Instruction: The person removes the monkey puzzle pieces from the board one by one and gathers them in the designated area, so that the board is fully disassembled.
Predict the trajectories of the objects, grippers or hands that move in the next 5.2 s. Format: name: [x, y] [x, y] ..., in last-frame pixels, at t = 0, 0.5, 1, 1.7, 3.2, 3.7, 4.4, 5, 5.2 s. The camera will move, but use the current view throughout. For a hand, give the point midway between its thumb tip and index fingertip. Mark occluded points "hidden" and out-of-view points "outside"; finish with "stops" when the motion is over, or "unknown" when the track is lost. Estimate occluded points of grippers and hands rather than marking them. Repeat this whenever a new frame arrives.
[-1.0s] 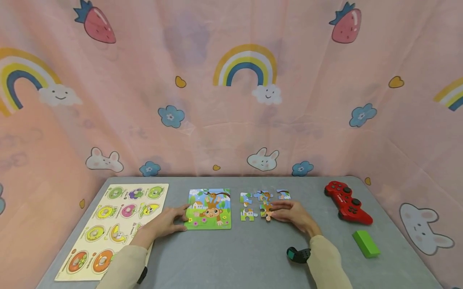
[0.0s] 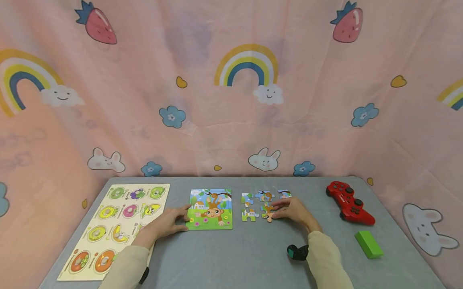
right hand: [278, 210] [278, 211] [278, 211] [261, 198] [234, 204] stops

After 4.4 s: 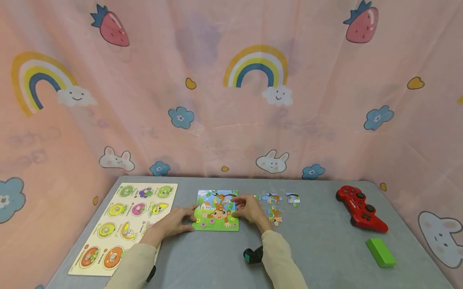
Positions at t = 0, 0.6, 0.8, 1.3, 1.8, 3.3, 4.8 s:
jigsaw piece with monkey ear and tree: [230, 207] [230, 207] [230, 207] [229, 208] [228, 207] [255, 212] [296, 214]
right hand: [238, 207] [238, 207] [238, 206] [236, 208] [238, 206] [265, 211] [304, 213]

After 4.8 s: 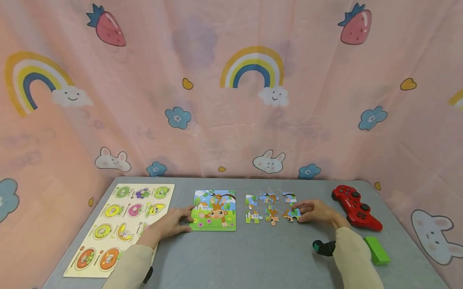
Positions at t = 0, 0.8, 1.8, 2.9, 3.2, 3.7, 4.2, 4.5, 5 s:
right hand: [301, 213] [302, 213] [299, 201] [231, 211] [216, 212] [211, 218] stops

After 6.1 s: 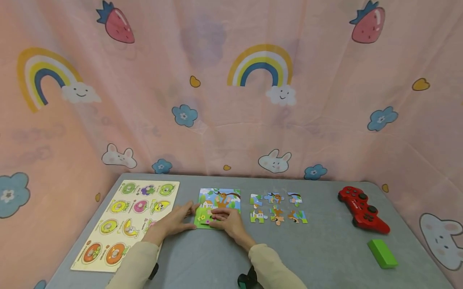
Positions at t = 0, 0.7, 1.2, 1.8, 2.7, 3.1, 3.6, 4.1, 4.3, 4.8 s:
green corner jigsaw piece with pink flower: [203, 217] [206, 215] [210, 218] [235, 223] [259, 235] stops
right hand: [217, 216] [221, 213] [226, 216] [246, 221] [269, 231] [270, 232] [268, 234] [272, 232] [271, 224] [254, 215]

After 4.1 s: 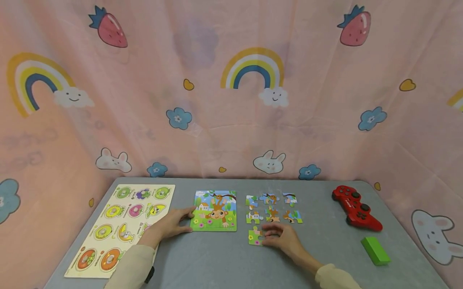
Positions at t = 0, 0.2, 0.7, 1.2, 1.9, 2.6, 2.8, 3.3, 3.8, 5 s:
green edge jigsaw piece with monkey chin: [214, 224] [214, 224] [214, 224] [214, 224] [214, 224] [214, 222] [214, 221] [214, 221] [215, 218] [233, 218]
right hand: [267, 232] [266, 224] [250, 215] [235, 213] [227, 215] [225, 218] [225, 218] [224, 221] [227, 216] [246, 216]

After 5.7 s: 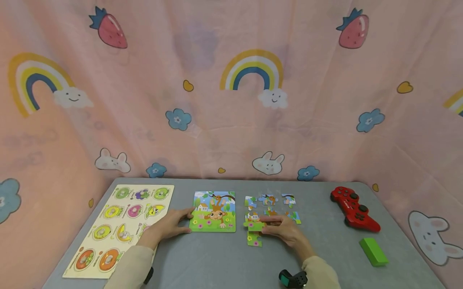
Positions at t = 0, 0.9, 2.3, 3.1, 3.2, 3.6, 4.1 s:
green edge jigsaw piece with monkey chin: [255, 226] [277, 236] stops
right hand: [266, 223] [288, 231] [287, 226] [246, 213] [242, 212] [235, 215] [231, 220]

